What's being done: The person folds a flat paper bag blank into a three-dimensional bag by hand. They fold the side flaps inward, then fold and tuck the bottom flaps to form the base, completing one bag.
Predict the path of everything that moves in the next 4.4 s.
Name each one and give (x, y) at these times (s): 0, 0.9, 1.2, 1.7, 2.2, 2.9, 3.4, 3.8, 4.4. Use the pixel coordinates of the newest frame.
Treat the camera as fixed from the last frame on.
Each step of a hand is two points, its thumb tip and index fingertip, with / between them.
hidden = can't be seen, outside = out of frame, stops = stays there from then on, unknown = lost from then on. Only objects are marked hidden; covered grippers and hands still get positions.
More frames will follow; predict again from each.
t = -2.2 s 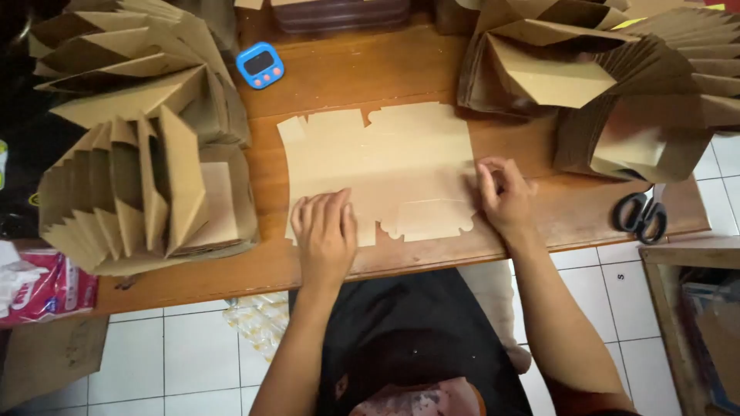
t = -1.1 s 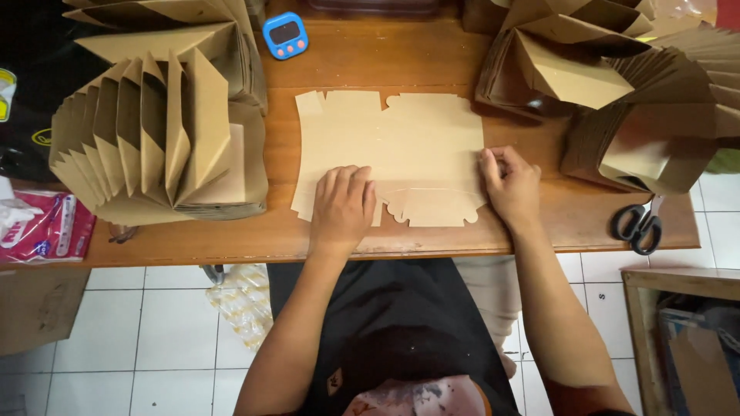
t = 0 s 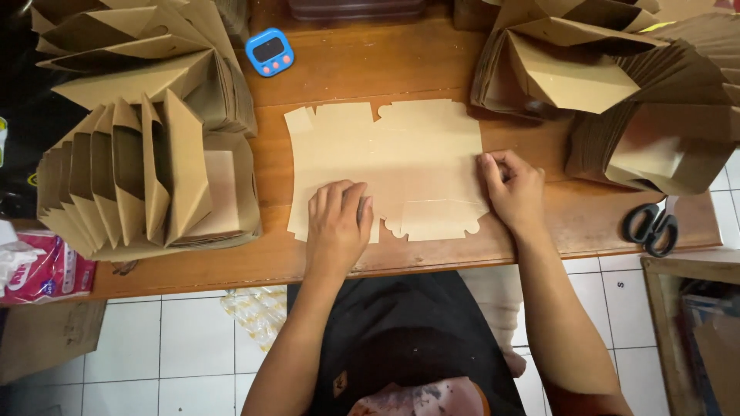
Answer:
left hand: (369, 201)/(364, 188) (403, 237)/(392, 193) (418, 236)/(410, 206) (436, 240)/(426, 204) (430, 243)/(425, 214) (418, 214)/(422, 211) (418, 221)/(415, 214) (394, 225)/(393, 211) (409, 199)/(403, 182)
right hand: (488, 157)/(483, 160) (500, 161)/(501, 157) (503, 160)/(483, 177) (486, 163)/(483, 165) (484, 163)/(483, 167) (486, 164)/(497, 145) (442, 222)/(446, 190) (441, 224)/(439, 209) (436, 195)/(441, 186)

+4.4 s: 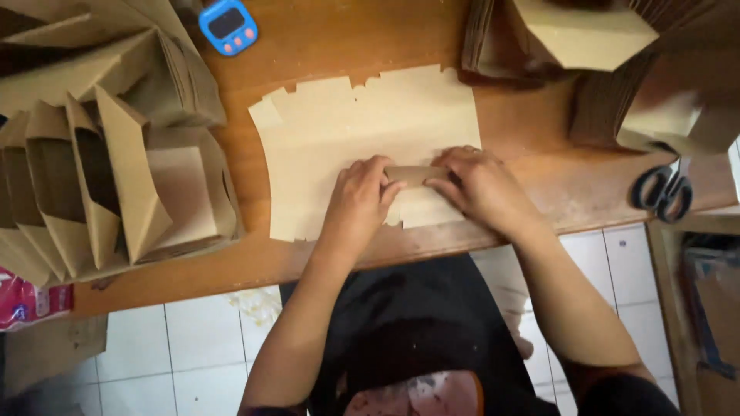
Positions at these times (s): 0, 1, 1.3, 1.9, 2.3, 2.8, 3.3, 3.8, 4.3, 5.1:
left hand: (401, 187)/(394, 168) (416, 192)/(420, 184) (419, 199)/(424, 195) (411, 195)/(404, 166) (403, 231)/(390, 193) (404, 237)/(395, 203) (383, 221)/(390, 212) (384, 204)/(365, 181) (363, 203)/(362, 186) (364, 233)/(357, 217)
right hand: (430, 181)/(435, 170) (446, 214)/(445, 177) (449, 198)/(453, 197) (460, 182)/(480, 141) (454, 186)/(471, 147) (426, 223)/(426, 214) (432, 207)/(432, 202) (435, 204)/(437, 177) (406, 209)/(407, 172) (411, 228)/(421, 211)

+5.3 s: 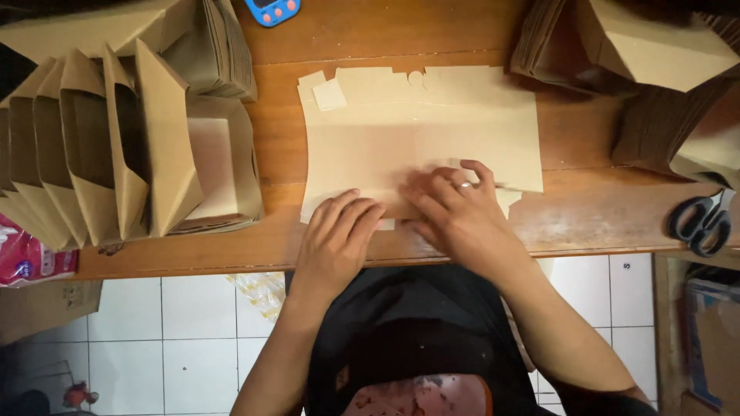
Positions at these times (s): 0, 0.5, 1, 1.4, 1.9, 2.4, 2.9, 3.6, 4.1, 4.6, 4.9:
left hand: (382, 221)/(384, 209) (368, 200)/(357, 166) (344, 219)/(368, 203) (331, 232)/(344, 210) (351, 233)/(349, 206) (343, 203)/(339, 194) (346, 192)/(334, 173) (342, 137)/(323, 85) (366, 154)/(355, 124) (370, 157)/(349, 124) (370, 162)/(345, 123)
right hand: (410, 221)/(409, 197) (410, 197)/(421, 153) (390, 207)/(393, 196) (375, 211)/(378, 195) (383, 202)/(383, 194) (379, 201)/(386, 197) (370, 220)/(363, 199) (360, 232)/(360, 202) (362, 232)/(364, 205) (395, 154)/(387, 135) (389, 122)/(378, 77)

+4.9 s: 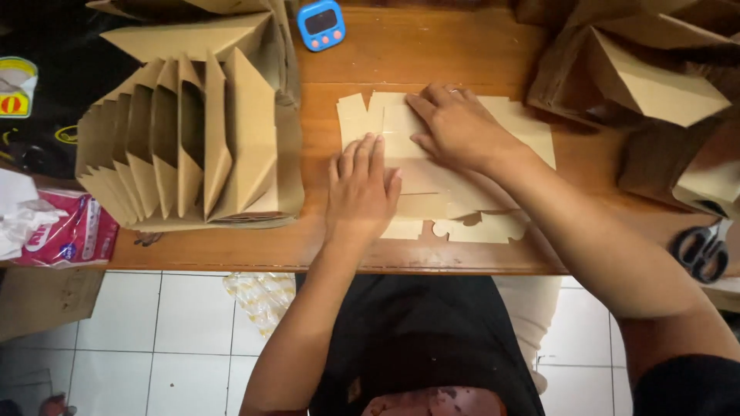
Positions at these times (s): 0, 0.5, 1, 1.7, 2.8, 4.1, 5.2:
brown die-cut paper blank: (443, 164) (443, 165) (446, 167) (445, 168) (433, 193) (442, 196) (445, 195)
left hand: (400, 174)/(380, 138) (400, 172)/(386, 126) (402, 171)/(402, 141) (403, 169)/(403, 143) (394, 171)/(389, 157) (420, 170)/(418, 147) (450, 182)/(447, 164)
right hand: (418, 141)/(410, 101) (414, 155)/(411, 141) (461, 135)/(448, 114) (454, 143)/(457, 140) (485, 163)/(484, 127) (463, 198)/(471, 167) (500, 170)/(514, 170)

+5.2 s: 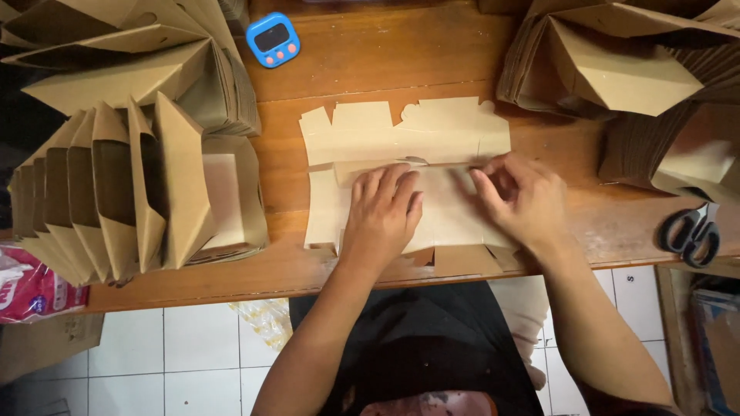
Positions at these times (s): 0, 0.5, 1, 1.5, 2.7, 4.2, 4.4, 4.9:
brown die-cut paper blank: (419, 206) (416, 207) (418, 207) (418, 208) (421, 217) (408, 191) stops
left hand: (421, 193)/(416, 175) (420, 193)/(416, 176) (420, 195)/(416, 176) (420, 197)/(416, 177) (428, 226)/(426, 205) (431, 234)/(426, 198) (429, 236)/(422, 204) (424, 242)/(423, 236)
right hand: (472, 175)/(487, 172) (493, 158)/(490, 157) (478, 182)/(489, 151) (479, 182)/(507, 122) (477, 187)/(479, 167) (463, 230)/(485, 184) (479, 250)/(488, 234) (488, 226)/(514, 184)

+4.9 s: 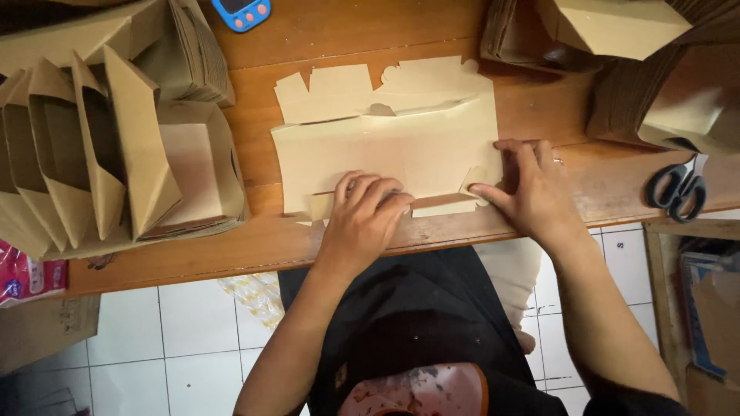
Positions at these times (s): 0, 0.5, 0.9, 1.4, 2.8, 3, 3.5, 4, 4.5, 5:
brown die-cut paper blank: (387, 154) (400, 183) (393, 137) (395, 131) (390, 127) (390, 124) (390, 107) stops
left hand: (409, 206)/(408, 200) (416, 224)/(427, 216) (368, 185)/(386, 164) (420, 235)/(410, 199) (371, 209)/(378, 194) (375, 217)/(380, 194) (377, 173)/(362, 136) (402, 195)/(410, 176) (404, 199)/(402, 176) (371, 185)/(358, 156)
right hand: (475, 189)/(501, 144) (481, 163)/(509, 104) (479, 136)/(482, 136) (470, 156)/(466, 149) (444, 204)/(438, 186) (441, 197)/(439, 187) (430, 169)/(449, 126) (430, 174)/(455, 123) (430, 173)/(451, 128) (430, 172)/(449, 129)

